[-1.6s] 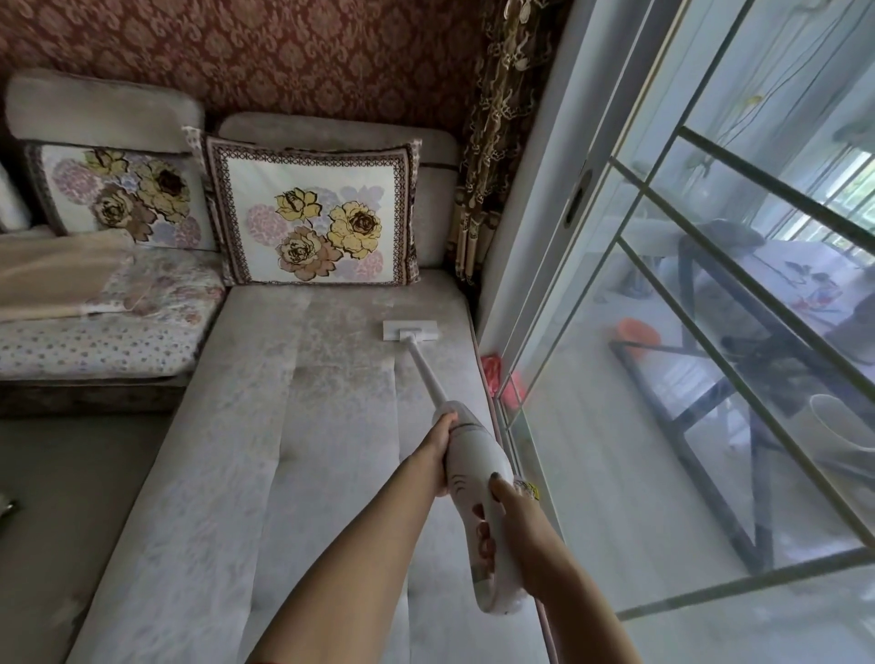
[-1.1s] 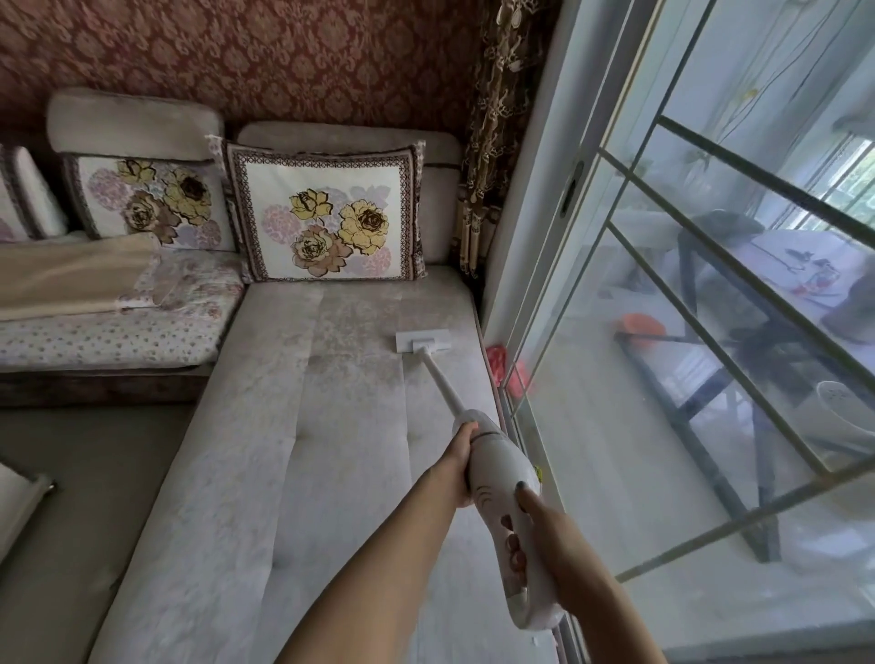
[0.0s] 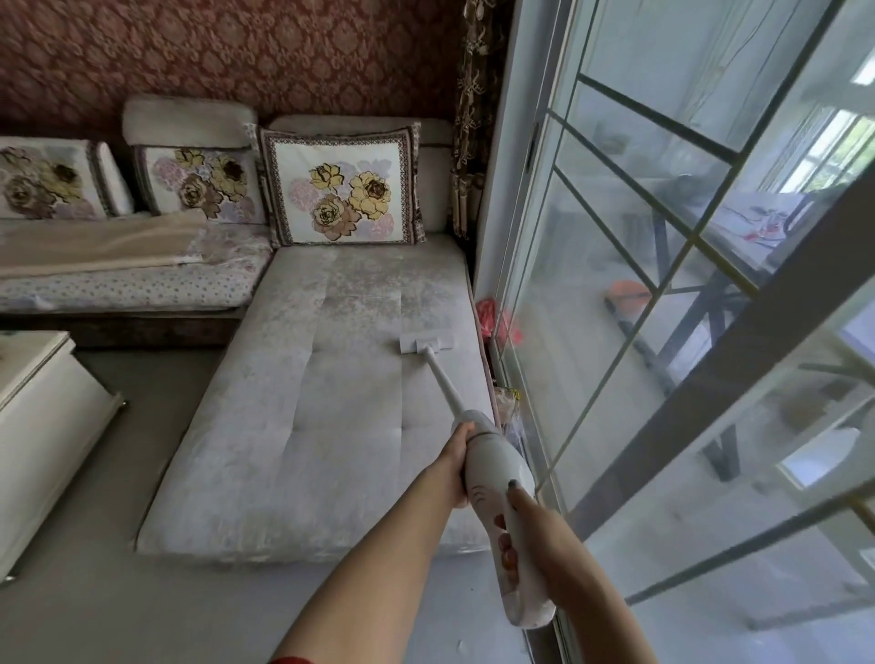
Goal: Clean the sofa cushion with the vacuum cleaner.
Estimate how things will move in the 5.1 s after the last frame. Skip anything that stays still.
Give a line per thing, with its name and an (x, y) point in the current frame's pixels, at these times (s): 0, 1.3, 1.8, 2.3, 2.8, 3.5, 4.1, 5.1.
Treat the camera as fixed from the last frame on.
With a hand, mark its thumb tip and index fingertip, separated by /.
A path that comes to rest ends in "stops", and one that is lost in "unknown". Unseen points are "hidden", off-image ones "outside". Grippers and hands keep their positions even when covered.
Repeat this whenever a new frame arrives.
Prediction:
white handheld stick vacuum cleaner: (489, 464) outside outside outside outside hidden outside outside
left hand: (478, 417)/(491, 455) outside outside outside outside outside outside outside
right hand: (509, 486)/(491, 527) outside outside unknown

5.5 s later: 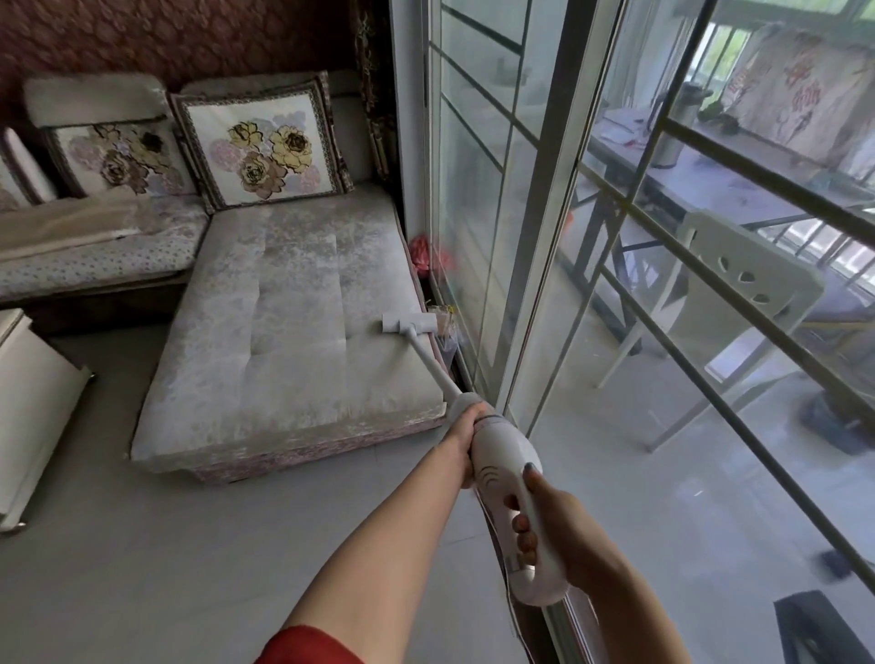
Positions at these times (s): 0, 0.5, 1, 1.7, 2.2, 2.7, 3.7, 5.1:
white handheld stick vacuum cleaner: (498, 446) (495, 437) (545, 509) (612, 606) (604, 591) (560, 517) (474, 405) (399, 252)
left hand: (491, 400)/(501, 438) (495, 393)/(496, 431) (538, 452)/(540, 497) (599, 530)/(607, 582) (591, 518)/(599, 569) (555, 462)/(562, 508) (470, 365)/(480, 397) (395, 229)/(408, 251)
right hand: (524, 467)/(501, 508) (522, 456)/(500, 496) (583, 538)/(559, 591) (680, 656)/outside (666, 632)/outside (605, 541)/(589, 602) (498, 417)/(480, 458) (409, 250)/(402, 281)

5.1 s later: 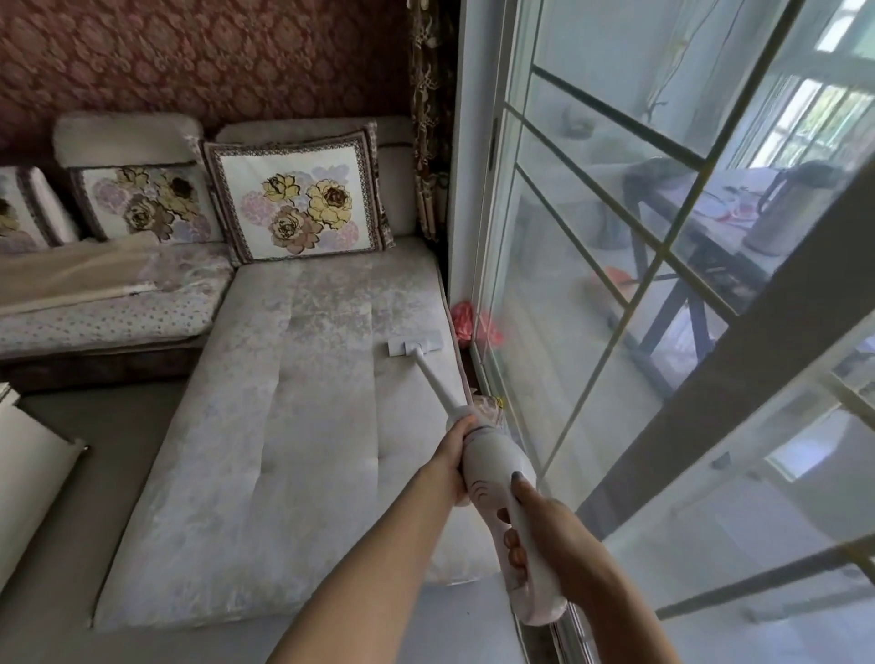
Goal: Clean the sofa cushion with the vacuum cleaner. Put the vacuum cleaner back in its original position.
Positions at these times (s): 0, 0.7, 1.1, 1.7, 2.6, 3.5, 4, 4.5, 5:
white handheld stick vacuum cleaner: (489, 459) (446, 425) (441, 434) (454, 461) outside hidden hidden hidden hidden
left hand: (483, 414)/(498, 444) (448, 387)/(463, 415) (446, 402)/(459, 428) (455, 414)/(482, 439) outside unknown
right hand: (513, 477)/(497, 518) (458, 443)/(442, 482) (425, 468)/(434, 492) (446, 538)/(456, 546) unknown

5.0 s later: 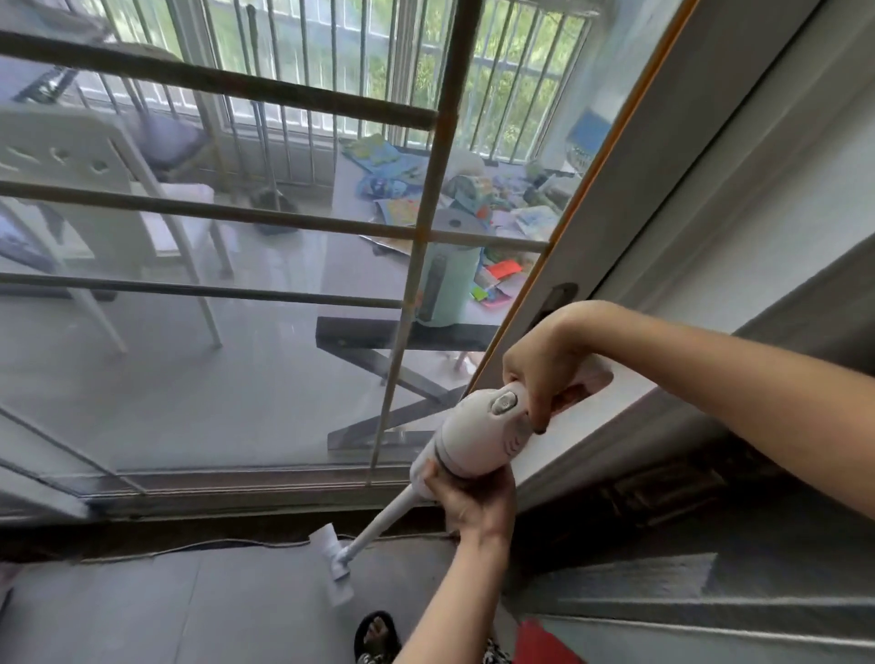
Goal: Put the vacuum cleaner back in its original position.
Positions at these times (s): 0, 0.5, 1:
white handheld stick vacuum cleaner: (466, 441) (478, 423) (487, 409)

